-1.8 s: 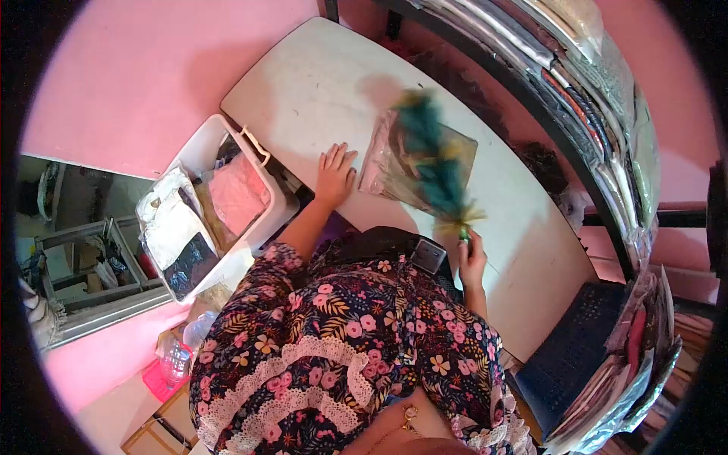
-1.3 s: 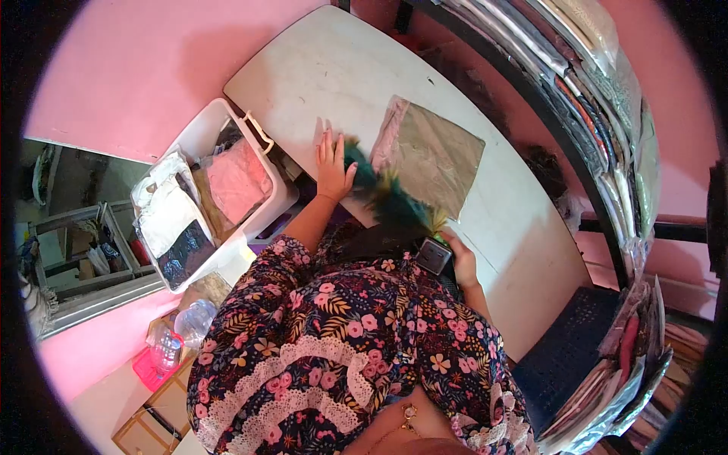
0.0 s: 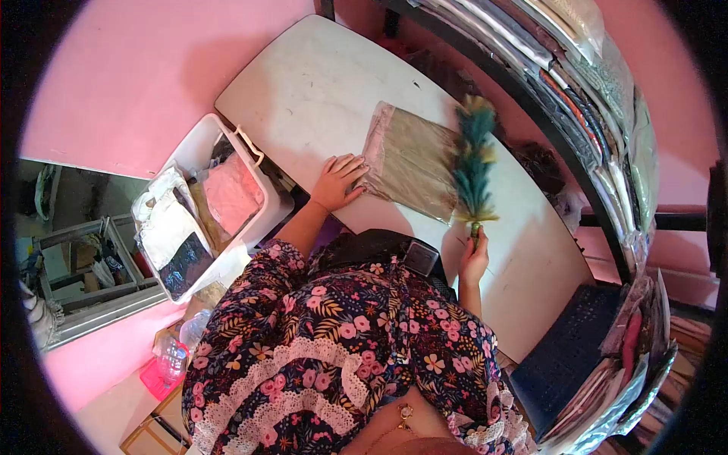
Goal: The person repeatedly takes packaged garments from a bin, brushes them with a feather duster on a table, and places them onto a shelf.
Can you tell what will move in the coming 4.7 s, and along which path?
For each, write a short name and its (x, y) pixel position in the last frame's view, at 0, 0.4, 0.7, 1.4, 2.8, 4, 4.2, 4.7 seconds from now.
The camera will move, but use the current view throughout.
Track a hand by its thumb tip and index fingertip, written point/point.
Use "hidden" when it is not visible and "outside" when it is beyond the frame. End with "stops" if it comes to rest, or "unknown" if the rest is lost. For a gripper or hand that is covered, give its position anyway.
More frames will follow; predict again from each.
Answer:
green feather duster: (473, 171) (462, 170) (494, 195) (495, 209) stops
packaged olive green garment: (412, 160) (413, 161) (416, 160) (441, 148) (683, 223) (640, 169) stops
left hand: (362, 188)/(367, 166) (363, 186)/(367, 165) (365, 180)/(362, 156) (415, 158)/(414, 157) (656, 251)/(670, 217) (475, 197)/(477, 169) (462, 207)/(470, 179) (206, 252)/(198, 239)
right hand: (472, 240)/(482, 228) (470, 236)/(480, 224) (490, 250)/(501, 241) (439, 177)/(438, 156) (698, 238)/(701, 231) (656, 243)/(657, 237) (631, 315)/(647, 299) (601, 324)/(623, 311)

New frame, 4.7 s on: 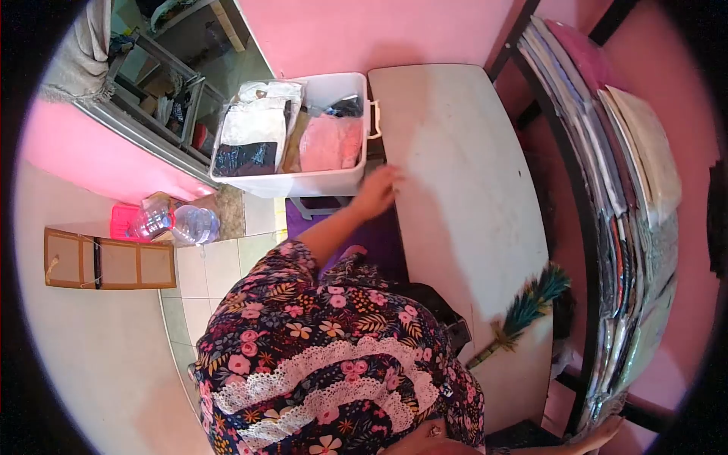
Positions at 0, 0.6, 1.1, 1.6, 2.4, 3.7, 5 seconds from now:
green feather duster: (521, 316) (559, 338) (563, 338) (550, 334) (543, 323) (494, 252) (514, 288)
packaged white and navy garment: (253, 136) (301, 162) (308, 170) (395, 149) (575, 265) (583, 256) (559, 252)
left hand: (395, 192)/(403, 178) (271, 151)/(260, 135) (268, 139)/(268, 112) (358, 107)/(356, 97) (540, 234)/(533, 225) (535, 232)/(548, 212) (521, 241)/(532, 224)
right hand: (597, 414)/(612, 410) (552, 362)/(563, 356) (543, 368)/(549, 363) (533, 363)/(540, 364) (551, 355)/(557, 353) (548, 304)/(552, 298) (541, 327)/(546, 324)

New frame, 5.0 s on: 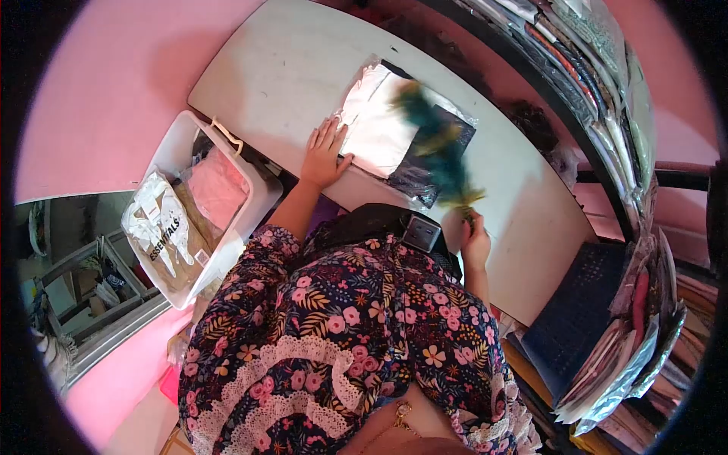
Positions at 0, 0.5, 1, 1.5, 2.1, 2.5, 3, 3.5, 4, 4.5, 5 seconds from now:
green feather duster: (441, 157) (459, 167) (433, 149) (413, 131) (452, 139) (494, 145) (404, 152) (402, 141) (538, 171) (534, 157) (546, 174)
packaged white and navy garment: (400, 134) (402, 133) (404, 132) (405, 132) (408, 132) (416, 129) (438, 123) (438, 123) (399, 126) (450, 84) (431, 128)
left hand: (349, 154)/(344, 125) (351, 154)/(348, 125) (351, 154)/(347, 126) (351, 154)/(346, 125) (353, 155)/(350, 125) (365, 163)/(360, 133) (336, 147)/(339, 129) (336, 123)/(336, 103) (342, 97)/(329, 88) (444, 56)/(435, 38) (339, 143)/(363, 133)
right hand: (467, 222)/(473, 211) (468, 230)/(475, 220) (456, 218)/(460, 204) (447, 190)/(452, 176) (466, 208)/(473, 197) (484, 212)/(492, 203) (445, 212)/(447, 196) (445, 200)/(449, 183) (517, 215)/(525, 211) (515, 204)/(522, 201) (517, 217)/(520, 212)

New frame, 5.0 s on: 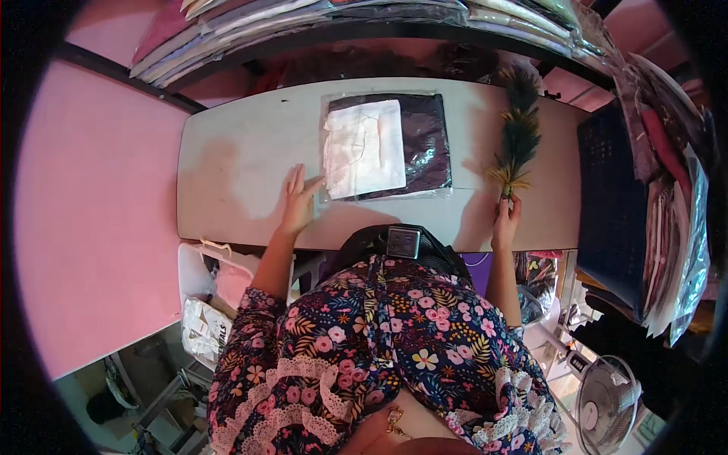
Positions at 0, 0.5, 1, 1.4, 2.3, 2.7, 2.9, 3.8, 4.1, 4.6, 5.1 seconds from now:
green feather duster: (519, 142) (405, 140) (405, 140) (380, 137) (408, 170) (385, 171) (446, 132) (348, 157) (445, 129) (420, 154) (509, 155)
left hand: (308, 195)/(325, 179) (345, 211)/(342, 188) (301, 200)/(297, 195) (335, 201)/(328, 176) unknown
right hand: (504, 199)/(508, 191) (443, 203)/(445, 188) (434, 200)/(436, 185) (427, 187)/(429, 172) (457, 228)/(457, 212) (453, 211)/(453, 195) (461, 199)/(465, 183) (412, 196)/(408, 179) (462, 189)/(467, 174) (462, 215)/(465, 199) (499, 205)/(508, 192)

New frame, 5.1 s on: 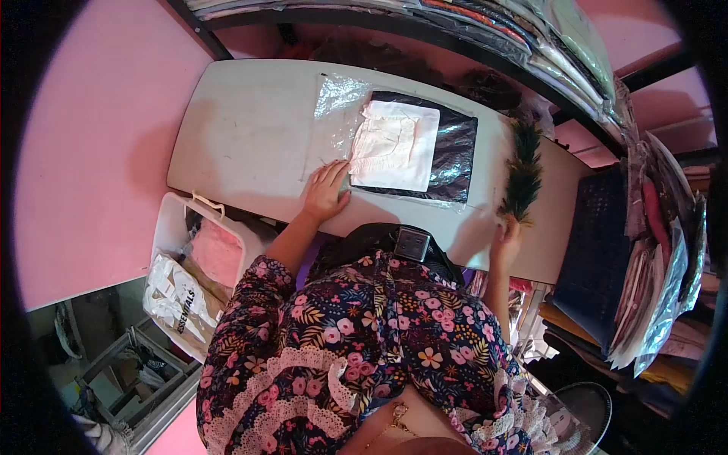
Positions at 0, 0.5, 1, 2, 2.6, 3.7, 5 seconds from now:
packaged white and navy garment: (409, 147) (423, 125) (424, 124) (402, 146) (397, 154) (419, 172) hidden
left hand: (347, 193)/(349, 164) (397, 202)/(406, 185) (369, 163)/(377, 153) (340, 168)/(341, 159) (331, 200)/(354, 178) (378, 131)/(379, 119) unknown
right hand: (501, 223)/(512, 214) (478, 175)/(488, 154) (447, 201)/(445, 190) (456, 196)/(457, 186) (447, 208)/(449, 201) (473, 153)/(494, 137) unknown

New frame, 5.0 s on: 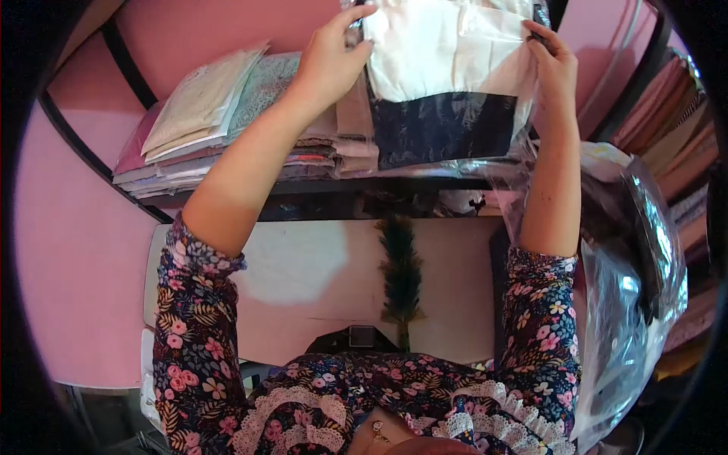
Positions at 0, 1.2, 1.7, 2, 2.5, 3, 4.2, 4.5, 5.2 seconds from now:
green feather duster: (400, 287) (400, 287) (400, 287) (373, 350) (341, 317) (343, 308) (411, 288) (420, 287) (336, 290)
packaged white and navy garment: (446, 74) (188, 270) stops
brown garment in Essentials bag: (166, 395) (166, 395) (166, 395) (166, 395) (178, 382) (182, 380) (270, 285) (274, 283) (295, 286)
left hand: (369, 44)/(367, 10) (303, 165)/(306, 133) (191, 362)/(189, 351) (183, 380)/(182, 370) (176, 384)/(175, 382) (176, 379)/(172, 378) (304, 322)/(290, 296) (308, 302)/(301, 294) (228, 295)/(225, 290)
right hand: (530, 39)/(526, 22) (486, 55)/(496, 41) (384, 364)/(392, 352) (336, 388)/(344, 377) (314, 363)/(308, 345) (317, 355)/(308, 335) (400, 343)/(415, 325) (409, 341)/(430, 323) (330, 346)/(334, 336)

